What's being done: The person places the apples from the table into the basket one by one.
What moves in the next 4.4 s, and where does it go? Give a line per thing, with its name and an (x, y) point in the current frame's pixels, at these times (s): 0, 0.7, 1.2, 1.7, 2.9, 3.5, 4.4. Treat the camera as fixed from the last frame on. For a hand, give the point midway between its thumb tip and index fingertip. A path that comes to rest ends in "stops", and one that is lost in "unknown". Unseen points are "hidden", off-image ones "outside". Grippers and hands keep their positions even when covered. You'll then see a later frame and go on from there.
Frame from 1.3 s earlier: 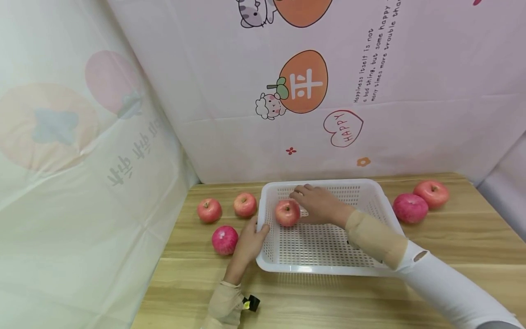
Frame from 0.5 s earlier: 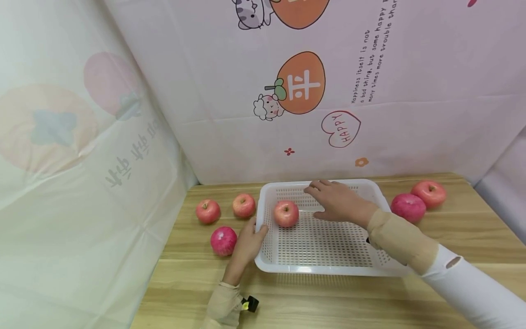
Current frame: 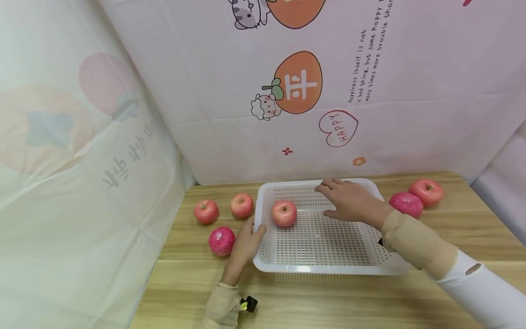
right hand: (326, 203) (341, 203) (352, 201) (366, 194) (397, 189) (407, 197) (404, 201)

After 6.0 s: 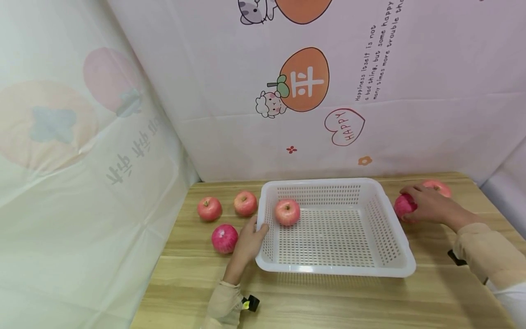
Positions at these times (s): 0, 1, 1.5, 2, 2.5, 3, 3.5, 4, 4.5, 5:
dark pink apple: (408, 207) (409, 207) (412, 204) (414, 202) (413, 201) (413, 199) (413, 198) (409, 196) (409, 195) (405, 194)
right hand: (408, 205) (411, 204) (412, 203) (414, 201) (415, 200) (414, 199) (412, 197) (408, 195) (407, 194) (404, 193)

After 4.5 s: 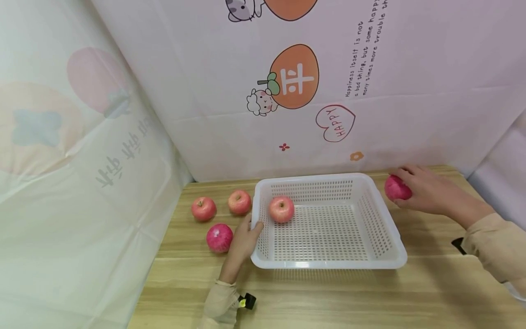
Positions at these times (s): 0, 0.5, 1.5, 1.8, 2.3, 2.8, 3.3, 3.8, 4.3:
dark pink apple: (399, 188) (396, 187) (387, 187) (383, 187) (378, 189) (371, 190) (363, 194) (357, 197) (350, 199)
right hand: (397, 187) (394, 186) (385, 187) (382, 188) (375, 189) (369, 192) (362, 196) (356, 199) (350, 202)

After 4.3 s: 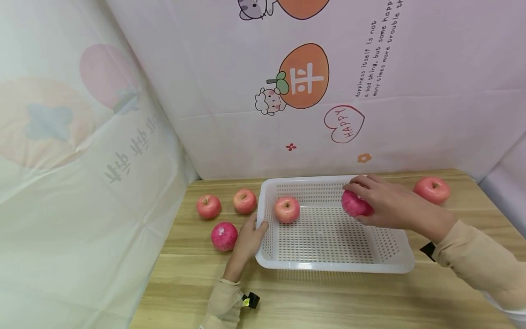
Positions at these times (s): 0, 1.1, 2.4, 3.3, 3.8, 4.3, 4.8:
dark pink apple: (358, 202) (346, 208) (327, 215) (317, 221) (312, 225) (306, 228) (301, 232)
right hand: (357, 204) (343, 211) (326, 220) (316, 226) (311, 229) (305, 232) (301, 234)

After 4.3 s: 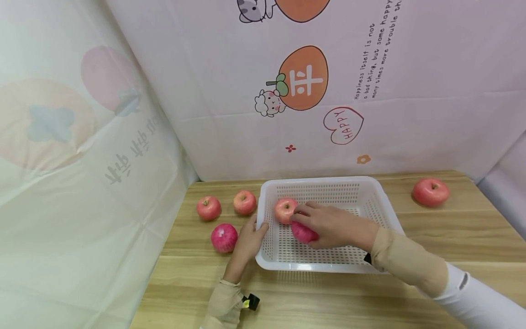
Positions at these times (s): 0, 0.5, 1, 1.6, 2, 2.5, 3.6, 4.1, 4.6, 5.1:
dark pink apple: (306, 229) (301, 233) (299, 234) (295, 236) (292, 238) stops
right hand: (305, 233) (300, 236) (298, 237) (294, 239) (292, 241) (291, 244) (289, 247) (292, 246) (295, 240) (307, 233)

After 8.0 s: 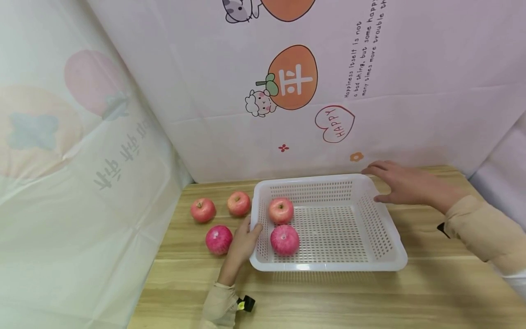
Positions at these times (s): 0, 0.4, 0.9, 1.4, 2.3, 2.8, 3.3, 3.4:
right hand: (373, 188) (380, 184) (388, 180) (397, 179) (413, 180) (417, 182) stops

